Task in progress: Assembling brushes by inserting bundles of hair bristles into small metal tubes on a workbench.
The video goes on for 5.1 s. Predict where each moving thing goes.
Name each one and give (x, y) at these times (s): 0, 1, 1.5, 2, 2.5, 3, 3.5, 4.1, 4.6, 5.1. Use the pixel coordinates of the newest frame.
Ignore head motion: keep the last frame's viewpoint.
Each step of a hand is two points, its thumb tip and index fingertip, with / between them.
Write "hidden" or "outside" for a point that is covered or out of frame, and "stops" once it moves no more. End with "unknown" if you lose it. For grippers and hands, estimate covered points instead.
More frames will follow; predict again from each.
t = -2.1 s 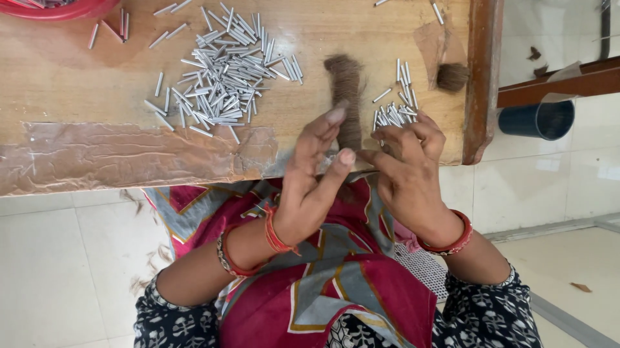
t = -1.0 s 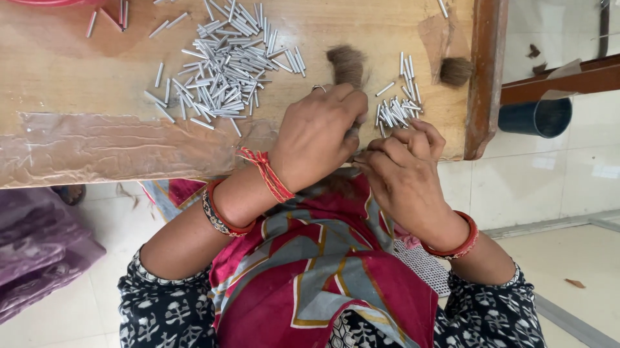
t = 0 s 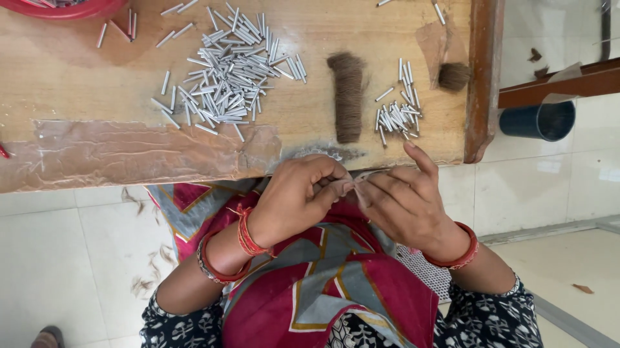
small silver metal tube: (300, 66) (336, 124) (357, 156) (364, 198) (361, 186) (363, 190) (363, 191) (364, 195) (365, 196) (365, 174)
thin tuft of brown bristles: (353, 184) (364, 187) (358, 186) (368, 196) (365, 187) hidden hidden hidden hidden hidden
left hand: (344, 188)/(343, 183) (298, 67)/(301, 67) (341, 158)/(356, 145) (351, 187)/(352, 179) (347, 181)/(343, 170) (349, 187)/(344, 178) (348, 189)/(345, 180) (349, 192)/(346, 186) (349, 194)/(344, 188) (352, 173)/(349, 160)
right hand: (362, 191)/(360, 184) (379, 189)/(373, 179) (374, 189)/(369, 181) (372, 199)/(373, 192) (368, 188)/(366, 180) (368, 196)/(367, 172) (371, 201)/(369, 180) (372, 202)/(369, 185) (374, 200)/(367, 187) (380, 186)/(375, 174)

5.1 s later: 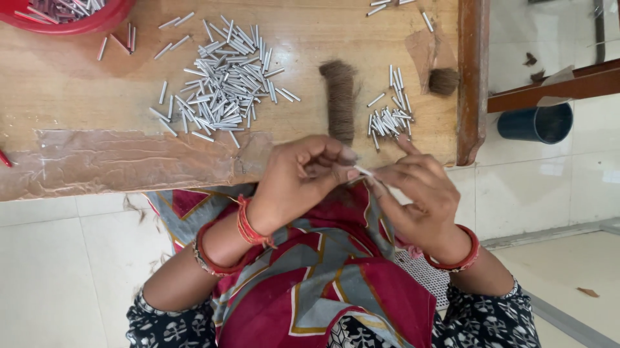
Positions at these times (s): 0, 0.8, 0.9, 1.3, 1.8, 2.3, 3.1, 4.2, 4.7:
small silver metal tube: (284, 95) (284, 95) (284, 95) (284, 95) (284, 95) (284, 95) (284, 95) (354, 186) (358, 194)
thin tuft of brown bristles: hidden hidden hidden hidden (349, 164) (344, 163) (350, 180) (361, 181) (364, 194)
left hand: (349, 171)/(347, 158) (345, 146)/(355, 81) (345, 148)/(358, 77) (343, 146)/(354, 79) (347, 146)/(354, 76) (328, 153)/(320, 131) (348, 189)/(347, 189) (348, 181)/(350, 164) (349, 184)/(348, 180)
right hand: (377, 184)/(373, 172) (375, 171)/(357, 161) (366, 172)/(359, 162) (360, 166)/(356, 159) (359, 169)/(355, 160) (360, 174)/(352, 159) (361, 195)/(356, 175) (371, 192)/(369, 186) (367, 197)/(369, 189)

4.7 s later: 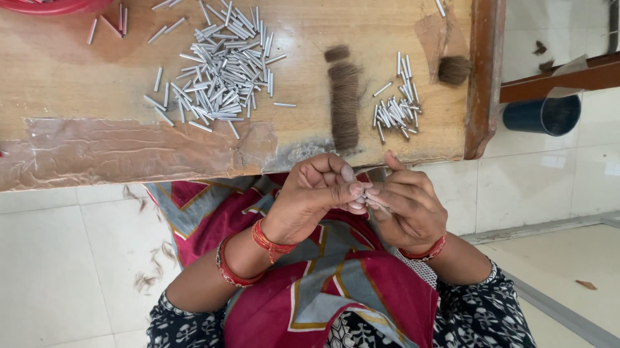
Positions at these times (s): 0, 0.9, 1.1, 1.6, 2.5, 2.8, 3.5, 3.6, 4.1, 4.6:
thin tuft of brown bristles: hidden hidden hidden hidden hidden (355, 166) (346, 166) (346, 170) (350, 178) (358, 176)
left hand: (351, 184)/(351, 180) (346, 185)/(341, 173) (348, 189)/(343, 182) (344, 146)/(343, 135) (349, 151)/(347, 135) (351, 151)/(350, 128) (333, 161)/(323, 150) (335, 172)/(328, 160) (346, 187)/(344, 185) (304, 130)/(306, 128)
right hand: (370, 198)/(372, 190) (366, 198)/(368, 175) (368, 197)/(362, 182) (395, 152)/(384, 139) (364, 169)/(359, 160) (364, 172)/(361, 165) (361, 176)/(355, 163) (358, 178)/(354, 167) (358, 194)/(356, 172) (373, 183)/(366, 173)

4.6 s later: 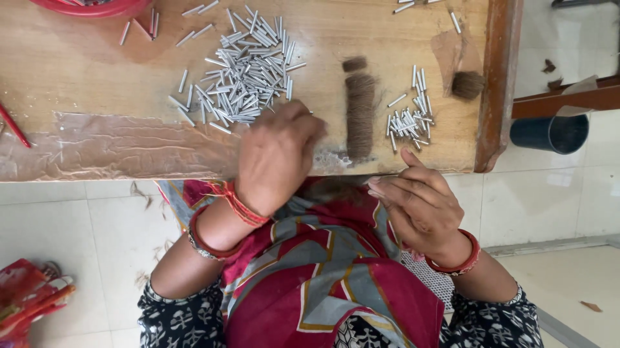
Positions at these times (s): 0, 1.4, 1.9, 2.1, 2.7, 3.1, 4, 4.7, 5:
left hand: (316, 138)/(318, 136) (355, 182)/(351, 173) (354, 187)/(350, 179) (355, 186)/(350, 177) (354, 194)/(350, 188) (355, 196)/(351, 193) (352, 139)/(360, 102) (355, 150)/(372, 84) (353, 151)/(371, 87)
right hand: (381, 191)/(374, 181) (372, 196)/(372, 185) (377, 198)/(372, 175) (373, 200)/(375, 174) (376, 206)/(372, 188) (378, 209)/(370, 193) (384, 177)/(361, 162) (366, 169)/(361, 159) (368, 171)/(363, 163)

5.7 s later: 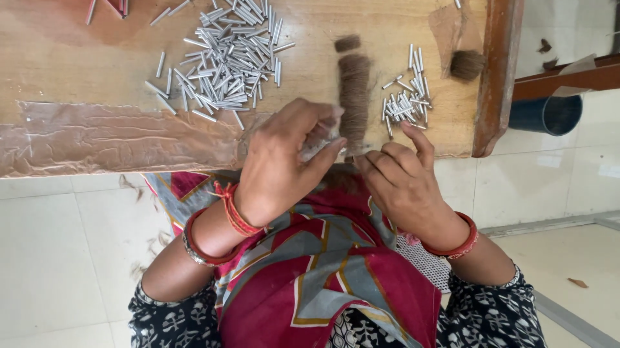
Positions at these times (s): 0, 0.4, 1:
thin tuft of brown bristles: (350, 160) (353, 174) (357, 174)
left hand: (339, 144)/(335, 114) (346, 179)/(341, 172) (350, 182)/(354, 181)
right hand: (367, 172)/(359, 156) (362, 180)/(359, 174) (369, 187)/(363, 174)

